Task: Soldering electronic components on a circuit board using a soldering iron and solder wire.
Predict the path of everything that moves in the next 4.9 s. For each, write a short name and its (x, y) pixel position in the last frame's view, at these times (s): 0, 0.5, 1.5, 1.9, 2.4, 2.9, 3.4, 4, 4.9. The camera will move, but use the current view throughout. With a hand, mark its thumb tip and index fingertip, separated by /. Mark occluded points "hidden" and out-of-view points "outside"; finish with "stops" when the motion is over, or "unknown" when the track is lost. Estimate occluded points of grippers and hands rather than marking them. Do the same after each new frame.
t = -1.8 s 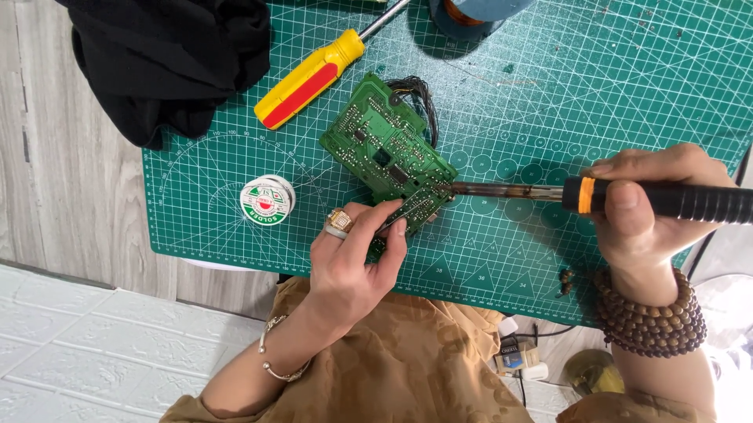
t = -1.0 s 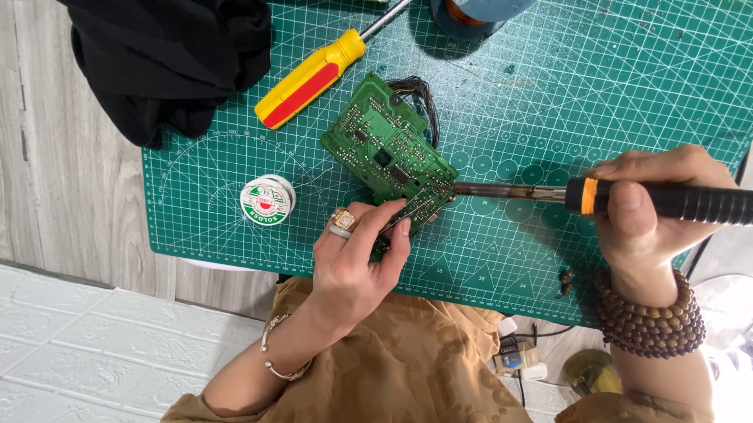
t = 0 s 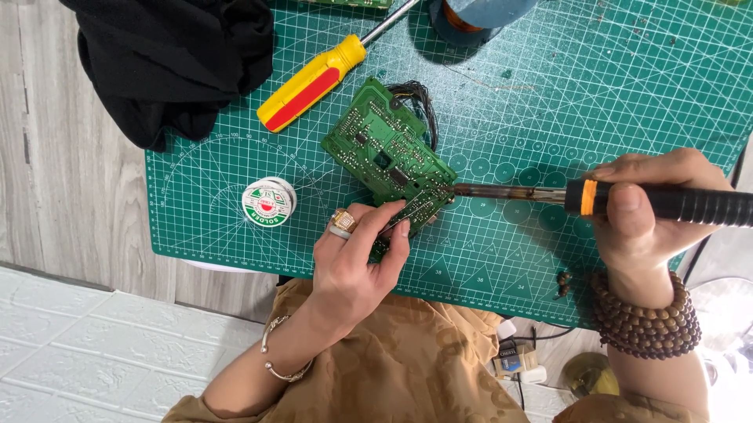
soldering iron with black and orange handle: (581, 197) (590, 188) (642, 178) (641, 182) (651, 188) (632, 187) (644, 187) (686, 165) (687, 175)
small L-shaped green circuit board: (389, 160) (389, 160) (389, 160) (389, 160) (406, 158) (413, 167) (408, 166) (409, 148) (421, 136)
curved metal tweezers: (397, 220) (392, 220) (328, 208) (304, 203) stops
left hand: (403, 223)/(400, 202) (398, 226)/(394, 203) (326, 229)/(324, 194) (422, 260)/(363, 208) (408, 233)/(385, 207) (412, 235)/(391, 212) (412, 237)/(389, 213) (432, 220)/(430, 202) (443, 180)/(453, 179)
right hand: (622, 186)/(627, 176) (633, 175)/(636, 168) (697, 155)/(687, 158) (698, 160)/(682, 161) (715, 163)/(699, 159) (687, 165)/(678, 161) (703, 164)/(690, 157) outside/(730, 149) outside/(733, 157)

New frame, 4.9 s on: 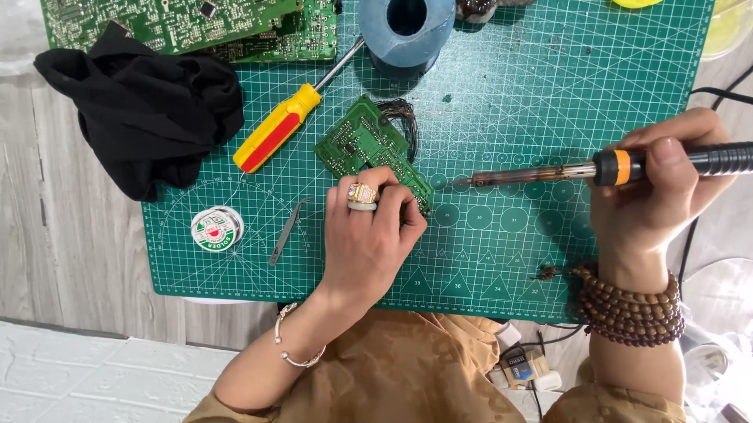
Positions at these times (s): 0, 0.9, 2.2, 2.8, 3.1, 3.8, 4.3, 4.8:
soldering iron with black and orange handle: (613, 168) (615, 161) (622, 161) (629, 163) (630, 163) (629, 164) stops
small L-shaped green circuit board: (376, 161) (391, 164) (402, 160) (414, 166) (418, 168) (424, 174) (424, 176) (403, 174)
left hand: (401, 196)/(405, 195) (403, 204)/(398, 190) (417, 204)/(412, 203) (413, 179)/(418, 171) (415, 173)/(419, 167) (415, 162)/(413, 168) (410, 159)/(416, 161) (449, 245)/(402, 180)
right hand: (665, 140)/(649, 148) (666, 137)/(650, 143) (672, 135)/(661, 141) (680, 138)/(663, 144) (682, 138)/(665, 144) (682, 139)/(663, 144) (681, 141)/(662, 147) (678, 146)/(655, 150)

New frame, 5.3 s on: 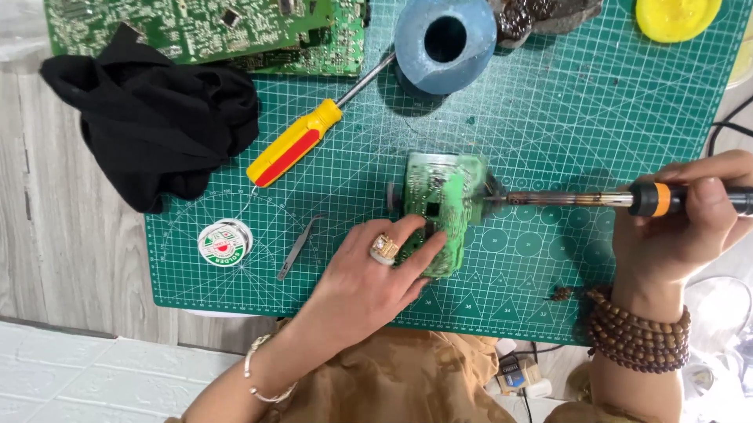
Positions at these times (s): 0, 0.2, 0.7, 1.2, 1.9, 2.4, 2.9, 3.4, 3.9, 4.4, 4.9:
soldering iron with black and orange handle: (652, 200) (650, 208) (625, 226) (610, 220) (661, 188) (637, 184) (640, 179) (634, 198) (637, 205) (634, 206) (601, 214)
small L-shaped green circuit board: (441, 210) (438, 215) (436, 216) (436, 214) (426, 221) (406, 217) stops
solder wire spool with white and green label: (224, 242) (224, 242) (224, 242) (224, 242) (224, 242) (224, 242) (224, 242) (224, 242) (224, 242) (224, 242) (233, 283)
left hand: (421, 277)/(440, 234) (406, 287)/(426, 243) (447, 258)/(428, 229) (452, 256)/(432, 231) (394, 264)/(428, 224) (237, 225)/(235, 203) (243, 248)/(198, 197) (229, 231)/(211, 215) (205, 224)/(203, 217) (270, 239)/(220, 205) (259, 241)/(260, 236)
right hand: (709, 180)/(683, 184) (706, 191)/(683, 189) (678, 210)/(658, 202) (660, 205)/(654, 197) (724, 175)/(704, 181) (688, 166)/(672, 171) (691, 161)/(665, 169) (686, 174)/(677, 178) (688, 181)/(677, 182) (688, 185)/(668, 184) (644, 192)/(637, 192)

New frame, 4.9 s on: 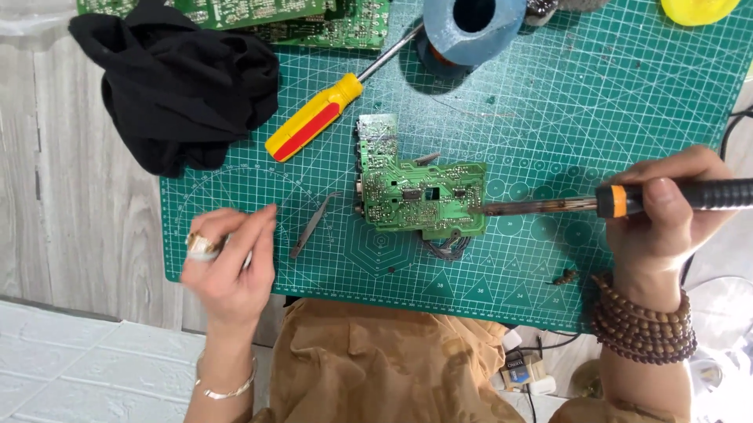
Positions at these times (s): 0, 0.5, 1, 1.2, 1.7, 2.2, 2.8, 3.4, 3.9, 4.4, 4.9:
soldering iron with black and orange handle: (612, 201) (572, 218) (567, 223) stops
left hand: (271, 216)/(273, 210) (392, 226)/(396, 227) (403, 220)/(405, 222) (407, 221)/(409, 223) (407, 219)/(405, 223) (407, 216)/(405, 222) (408, 216)/(406, 225) (407, 220)/(405, 225) (409, 217)/(407, 226) (408, 225)/(404, 231) (399, 219)/(400, 226)
right hand: (656, 178)/(648, 179) (601, 209)/(604, 203) (597, 216)/(601, 203) (596, 214)/(600, 202) stops

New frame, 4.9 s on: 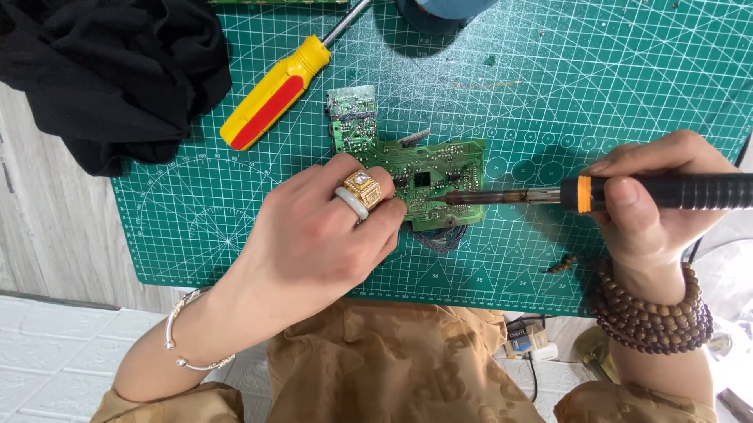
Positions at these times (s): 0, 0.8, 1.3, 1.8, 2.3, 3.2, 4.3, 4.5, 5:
soldering iron with black and orange handle: (576, 194) (575, 194) (575, 195) (576, 194) (575, 194) (575, 194) (615, 174) (623, 166) (627, 167)
left hand: (381, 204)/(381, 215) (388, 214)/(389, 212) (391, 212)/(392, 213) (391, 211)/(392, 214) (391, 210)/(395, 211) (393, 209)/(394, 213) (358, 270)/(361, 263) (355, 245)/(362, 238) (386, 208)/(387, 202)
right hand: (612, 184)/(621, 168) (610, 184)/(618, 167) (609, 185)/(618, 169) (611, 185)/(618, 169) (610, 185)/(619, 169) (611, 187)/(620, 168) (667, 155)/(661, 149) (675, 146)/(661, 145) (685, 144)/(660, 148)

